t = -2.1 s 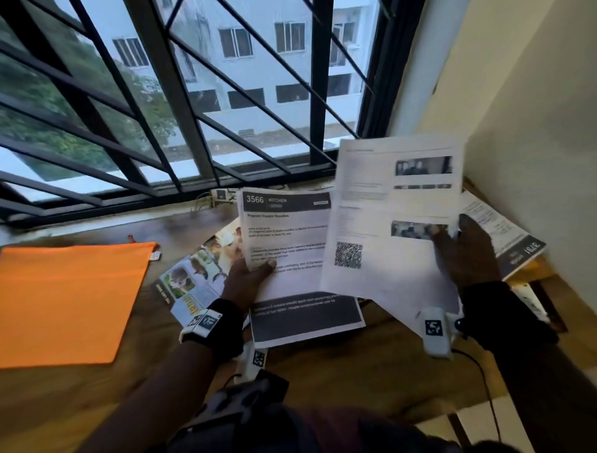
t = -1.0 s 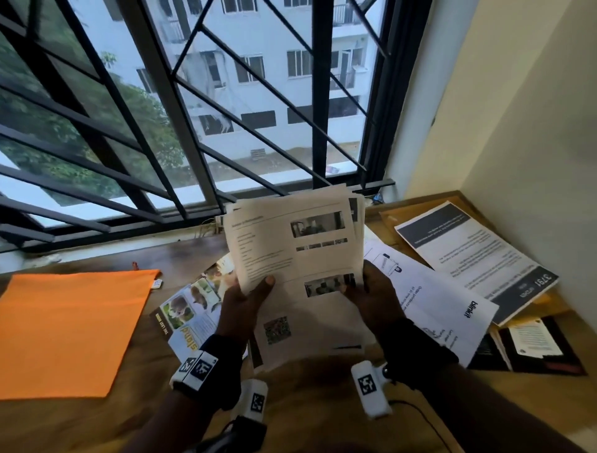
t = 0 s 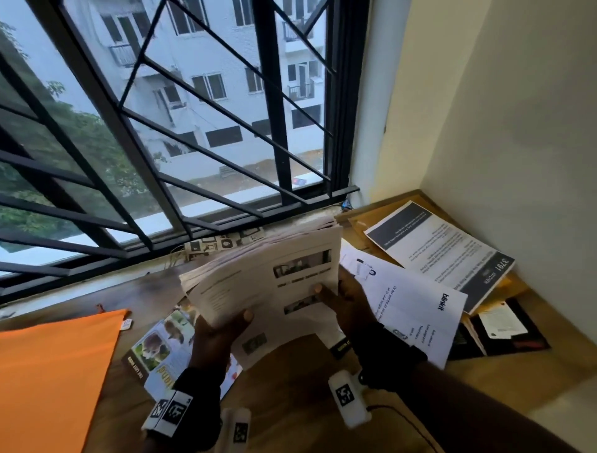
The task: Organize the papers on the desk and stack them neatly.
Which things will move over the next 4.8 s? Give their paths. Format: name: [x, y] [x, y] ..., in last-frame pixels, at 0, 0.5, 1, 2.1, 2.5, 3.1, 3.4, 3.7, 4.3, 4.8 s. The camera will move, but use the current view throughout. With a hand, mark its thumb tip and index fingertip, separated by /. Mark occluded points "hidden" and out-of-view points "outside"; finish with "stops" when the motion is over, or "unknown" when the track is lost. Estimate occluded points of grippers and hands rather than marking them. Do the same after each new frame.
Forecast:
stack of printed papers: [272, 291] [258, 283] [262, 289] [232, 306] [232, 312] [231, 320] [230, 327] [229, 334] [205, 352] [236, 346]
sheet with QR code and photos: [275, 294] [260, 283] [262, 289] [234, 306] [233, 312] [233, 321] [232, 327] [231, 334] [192, 359] hidden
white blinkit sheet: [406, 301] [406, 301] [393, 309] [369, 319] [351, 319] [350, 319] [352, 321] [351, 309] [239, 338] [213, 358]
left hand: [248, 316]/[241, 294] [241, 307]/[235, 301] [250, 310]/[248, 300] [214, 319]/[211, 307] unknown
right hand: [316, 283]/[316, 264] [333, 297]/[331, 295] [446, 326]/[470, 332] [400, 255]/[391, 248] [368, 248]/[353, 235] [364, 325]/[412, 290] [369, 328]/[406, 303] [397, 304]/[396, 302] [289, 314]/[294, 302] [279, 323]/[287, 314]

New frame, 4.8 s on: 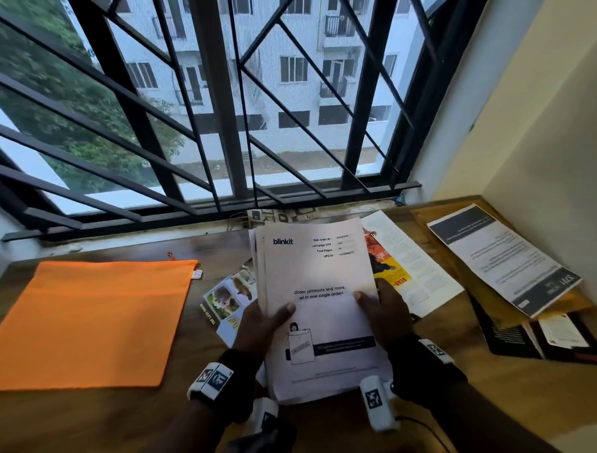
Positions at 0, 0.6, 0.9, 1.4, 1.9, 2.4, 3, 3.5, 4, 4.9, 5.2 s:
stack of printed papers: [317, 308] [397, 270] [441, 268] [437, 268] [400, 267] [347, 281] [311, 278] [337, 289] [350, 304] [374, 310] [374, 306]
white blinkit sheet: [322, 308] [395, 270] [434, 268] [430, 271] [396, 268] [345, 282] [308, 279] [335, 290] [351, 305] [338, 373] hidden
3791 Kitchen sheet: [504, 259] [504, 259] [504, 259] [504, 259] [504, 259] [516, 247] [453, 271] [458, 320] [459, 313] [378, 308] [375, 306]
left hand: [292, 302]/[288, 293] [364, 290]/[362, 272] [409, 287]/[401, 268] [417, 296]/[399, 276] [374, 280]/[373, 275] [328, 292]/[329, 285] [294, 291]/[290, 279] [317, 295]/[313, 289] [328, 306]/[323, 301] [332, 294]/[341, 296] [353, 297]/[346, 290]
right hand: [356, 294]/[362, 288] [436, 270]/[434, 252] [470, 268]/[477, 248] [469, 272]/[463, 258] [466, 247]/[452, 244] [450, 244]/[456, 237] [473, 306]/[469, 302] [503, 316]/[522, 325] [499, 320]/[509, 315] [413, 287]/[411, 282] [399, 281]/[404, 267]

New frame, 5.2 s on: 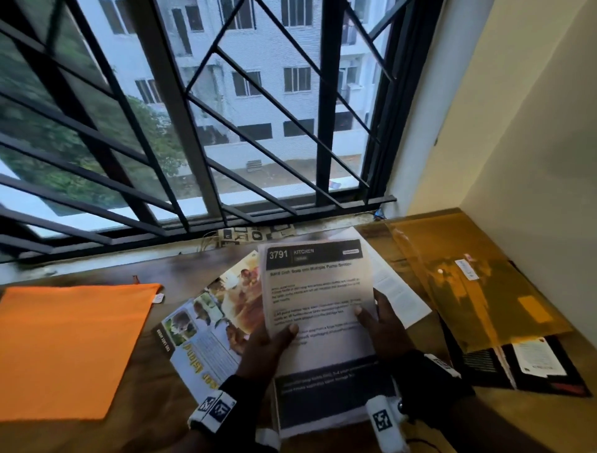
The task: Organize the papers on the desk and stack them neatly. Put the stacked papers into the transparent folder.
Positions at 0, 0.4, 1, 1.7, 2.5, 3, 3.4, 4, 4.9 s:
stack of printed papers: [322, 334] [312, 282] [314, 284] [314, 281] [206, 339] [192, 348] [185, 338] stops
3791 Kitchen sheet: [324, 334] [313, 285] [316, 288] [315, 283] [203, 340] [190, 348] [185, 338] stops
left hand: [298, 325]/[295, 317] [276, 297]/[273, 285] [277, 279]/[269, 256] [282, 293]/[274, 283] [126, 357]/[147, 343] [127, 362]/[122, 371] [159, 337]/[156, 334] [342, 321]/[339, 304] [467, 328]/[455, 306]
right hand: [353, 306]/[361, 290] [355, 285]/[357, 272] [362, 267]/[363, 248] [354, 274]/[351, 274] [245, 324]/[243, 319] [226, 335]/[234, 325] [233, 337]/[246, 320] [380, 328]/[403, 305] [518, 316]/[561, 307]

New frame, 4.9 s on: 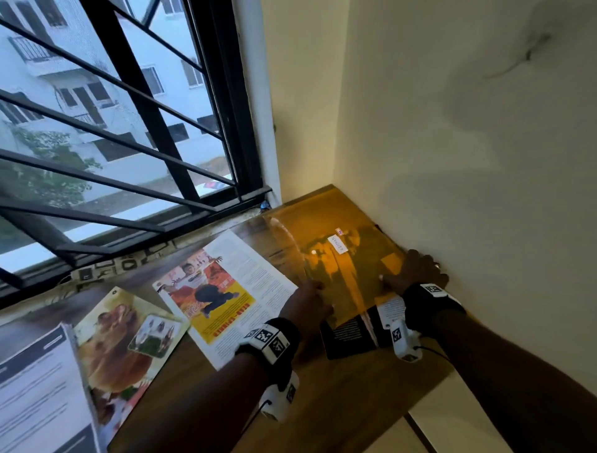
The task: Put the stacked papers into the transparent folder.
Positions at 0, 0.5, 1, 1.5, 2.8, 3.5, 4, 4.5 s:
transparent orange plastic folder: [340, 252] [337, 238] [279, 284] [91, 342] outside outside outside outside
left hand: [331, 307]/[323, 287] [323, 289]/[308, 278] [220, 351]/[204, 318] outside outside outside outside outside
right hand: [379, 278]/[412, 259] [397, 253]/[398, 248] [324, 315]/[330, 306] [107, 408]/[118, 372] outside outside outside outside/[16, 406]

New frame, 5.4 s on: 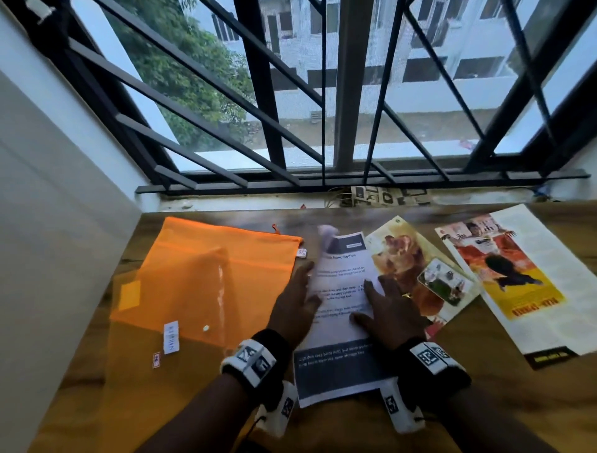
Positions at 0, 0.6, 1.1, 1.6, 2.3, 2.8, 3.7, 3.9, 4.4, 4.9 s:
stack of printed papers: [340, 318] [335, 295] [350, 246] [357, 243] [281, 304] [309, 300] [298, 337] [288, 338] [277, 378] [280, 322]
3791 Kitchen sheet: [340, 318] [335, 295] [350, 249] [357, 245] [281, 304] [309, 300] [298, 337] [288, 338] [278, 383] [280, 322]
transparent orange plastic folder: [170, 346] [170, 346] [170, 346] [170, 346] [170, 346] [175, 352] [168, 354] [168, 353] [170, 354] [163, 357]
left hand: [323, 299]/[319, 266] [302, 286]/[302, 263] [314, 268]/[314, 253] [315, 273]/[320, 262] [243, 309]/[246, 296] [240, 329]/[214, 314] [209, 351]/[201, 320] [218, 352]/[203, 317] [199, 347]/[203, 338] [220, 347]/[200, 308]
right hand: [353, 314]/[368, 279] [373, 275]/[371, 267] [394, 254]/[395, 243] [398, 259]/[399, 243] [324, 297]/[318, 288] [351, 296]/[346, 294] [328, 308]/[322, 311] [309, 302]/[307, 308] [279, 350]/[257, 332] [298, 284]/[294, 286]

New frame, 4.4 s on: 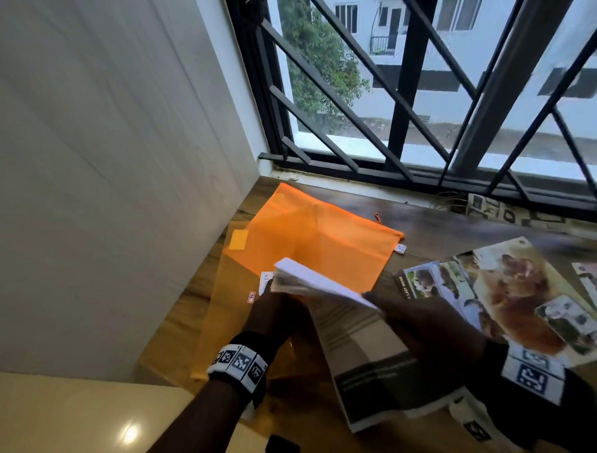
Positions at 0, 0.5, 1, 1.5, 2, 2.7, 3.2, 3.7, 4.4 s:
stack of printed papers: [373, 346] [370, 302] [351, 283] [340, 294] [297, 293] [279, 287] [290, 294] stops
3791 Kitchen sheet: [373, 350] [370, 302] [351, 283] [340, 294] [297, 293] [279, 287] [290, 294] stops
transparent orange plastic folder: [261, 299] [260, 298] [266, 301] [259, 305] [264, 299] [282, 298] [287, 301] [289, 303] [281, 312]
left hand: [290, 300]/[295, 293] [313, 305]/[304, 265] [310, 323]/[310, 276] [314, 311]/[314, 284] [309, 289]/[313, 277] [331, 292]/[331, 278] [293, 304]/[289, 291] [253, 306]/[246, 276] [239, 347]/[228, 311]
right hand: [384, 320]/[364, 298] [400, 272]/[393, 273] [391, 272]/[383, 271] [381, 292]/[372, 288] [342, 299]/[339, 297] [328, 297]/[322, 294] [339, 302]/[338, 283] [319, 329]/[329, 304] [316, 389]/[336, 356]

